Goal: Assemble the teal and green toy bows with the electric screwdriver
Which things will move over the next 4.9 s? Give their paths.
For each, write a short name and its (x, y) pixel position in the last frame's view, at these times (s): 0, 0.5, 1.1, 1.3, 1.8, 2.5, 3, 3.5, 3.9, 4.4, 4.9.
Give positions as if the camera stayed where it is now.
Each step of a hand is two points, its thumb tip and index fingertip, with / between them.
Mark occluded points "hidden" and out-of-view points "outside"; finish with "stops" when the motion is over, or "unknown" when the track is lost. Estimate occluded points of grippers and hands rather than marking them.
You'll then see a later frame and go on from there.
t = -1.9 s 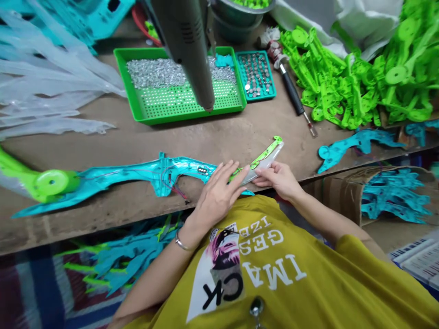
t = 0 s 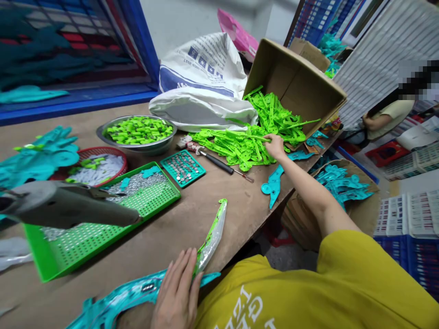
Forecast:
green plastic limb cover: hidden (263, 132) (178, 225) (208, 230) (212, 229) (211, 233) (212, 231) (211, 229) (204, 237) (205, 235) (192, 238)
left hand: (198, 275)/(196, 253) (200, 276)/(197, 253) (202, 268)/(194, 236) (197, 272)/(189, 244) (215, 257)/(194, 236) (210, 256)/(200, 240) (215, 260)/(204, 237) (216, 262)/(201, 238) (193, 264)/(175, 233) (190, 270)/(192, 260) (182, 269)/(185, 257)
right hand: (267, 143)/(263, 139) (267, 136)/(269, 126) (209, 272)/(201, 258) (217, 242)/(211, 222) (226, 200)/(230, 195) (221, 207)/(223, 200) (217, 205)/(225, 201) (206, 226)/(214, 221) (197, 251)/(205, 236) (195, 252)/(204, 234) (174, 284)/(188, 261)

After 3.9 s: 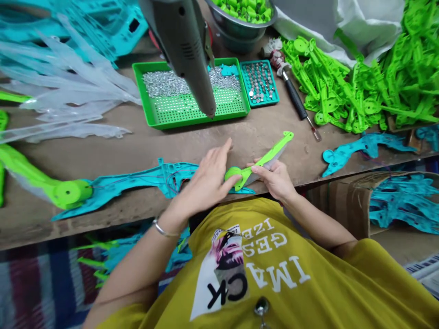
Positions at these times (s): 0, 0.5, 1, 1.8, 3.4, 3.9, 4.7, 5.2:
green plastic limb cover: (261, 161) (264, 160) (258, 154) (248, 152) stops
grey electric screwdriver: (185, 48) (185, 48) (185, 48) (189, 50) (224, 6) (238, 22) (253, 40) (244, 39)
left hand: (242, 176)/(235, 143) (238, 179)/(238, 173) (234, 173)/(234, 167) (231, 177)/(223, 159) (232, 178)/(230, 159) (234, 177)/(230, 159) (235, 178)/(234, 160) (235, 178)/(234, 160)
right hand: (251, 168)/(255, 161) (249, 168)/(254, 160) (227, 180)/(236, 171) (200, 117)/(214, 61) (188, 53)/(197, 48) unknown

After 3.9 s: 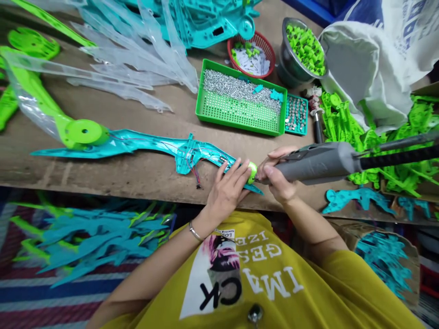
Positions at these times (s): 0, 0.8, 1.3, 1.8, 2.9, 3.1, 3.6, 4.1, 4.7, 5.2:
grey electric screwdriver: (335, 85) (331, 96) (316, 89) (312, 88) (330, 153) (320, 147) (332, 97) (320, 92) (374, 128) (358, 135)

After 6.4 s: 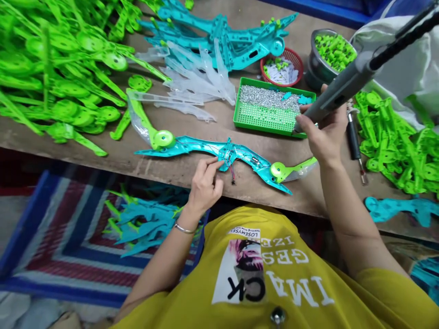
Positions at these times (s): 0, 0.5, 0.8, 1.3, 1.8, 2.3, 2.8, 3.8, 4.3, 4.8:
grey electric screwdriver: (336, 92) (324, 89) stops
teal bow body with green limbs: (227, 154) (257, 173) stops
thin red and black wires with switch: (233, 175) (233, 175) (266, 187) (268, 179) (268, 179) (258, 164) (264, 163) (269, 162) (266, 165) (265, 168)
left hand: (216, 174)/(224, 163) (247, 189)/(255, 180) (251, 181)/(265, 170) (255, 172)/(260, 171) (255, 176)/(259, 176) (260, 176)/(260, 165) (256, 170)/(253, 154) (266, 167)/(262, 165) (267, 170)/(262, 156) (263, 170)/(263, 150)
right hand: (296, 118)/(315, 94) (287, 181)/(290, 179) (265, 193)/(263, 186) (267, 182)/(267, 177) (269, 182)/(269, 179) (259, 172)/(270, 155) (272, 171)/(266, 161) (277, 163)/(273, 161) (266, 165)/(266, 165) (271, 170)/(267, 170)

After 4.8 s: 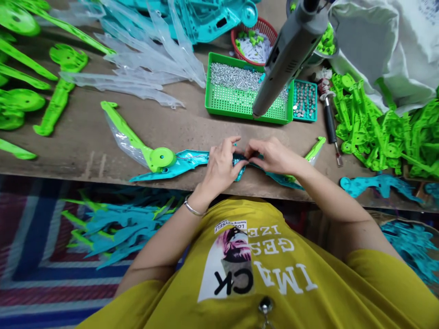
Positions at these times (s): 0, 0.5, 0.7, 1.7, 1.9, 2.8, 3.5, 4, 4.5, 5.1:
thin red and black wires with switch: (246, 158) (247, 152) (251, 148) (249, 155) (249, 155) (253, 152) (248, 153) (248, 153) (252, 153) (254, 152)
left hand: (244, 161)/(242, 139) (246, 158)/(245, 141) (246, 156)/(244, 140) (246, 158)/(244, 136) (246, 157)/(244, 141) (244, 163)/(249, 160) (243, 179)/(248, 159) (242, 179)/(248, 160) (246, 179)/(252, 159) (248, 179)/(254, 158)
right hand: (252, 160)/(248, 160) (253, 145)/(249, 139) (253, 149)/(256, 142) (254, 156)/(250, 157) (254, 158)/(247, 151) (257, 151)/(252, 151) (248, 151)/(246, 153) (249, 152)/(246, 155) (248, 148)/(250, 147) (255, 155)/(253, 143)

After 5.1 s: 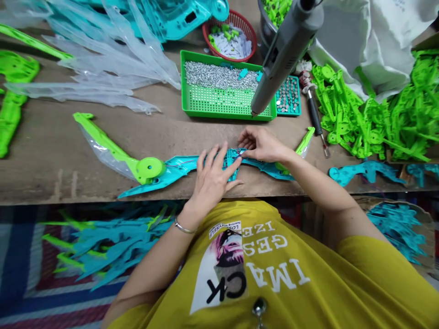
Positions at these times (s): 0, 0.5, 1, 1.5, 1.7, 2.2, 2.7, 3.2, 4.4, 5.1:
teal bow cover shell: hidden (142, 4) (142, 4) (142, 4) (142, 4) outside outside (381, 131) (250, 164) (221, 149)
left hand: (238, 180)/(242, 158) (242, 178)/(240, 160) (241, 175)/(241, 160) (240, 172)/(241, 158) (240, 172)/(240, 158) (239, 172)/(240, 159) (239, 171)/(241, 158) (240, 169)/(242, 157) (239, 173)/(238, 165) (239, 174)/(239, 161)
right hand: (243, 155)/(239, 143) (243, 155)/(242, 145) (228, 155)/(226, 160) unknown

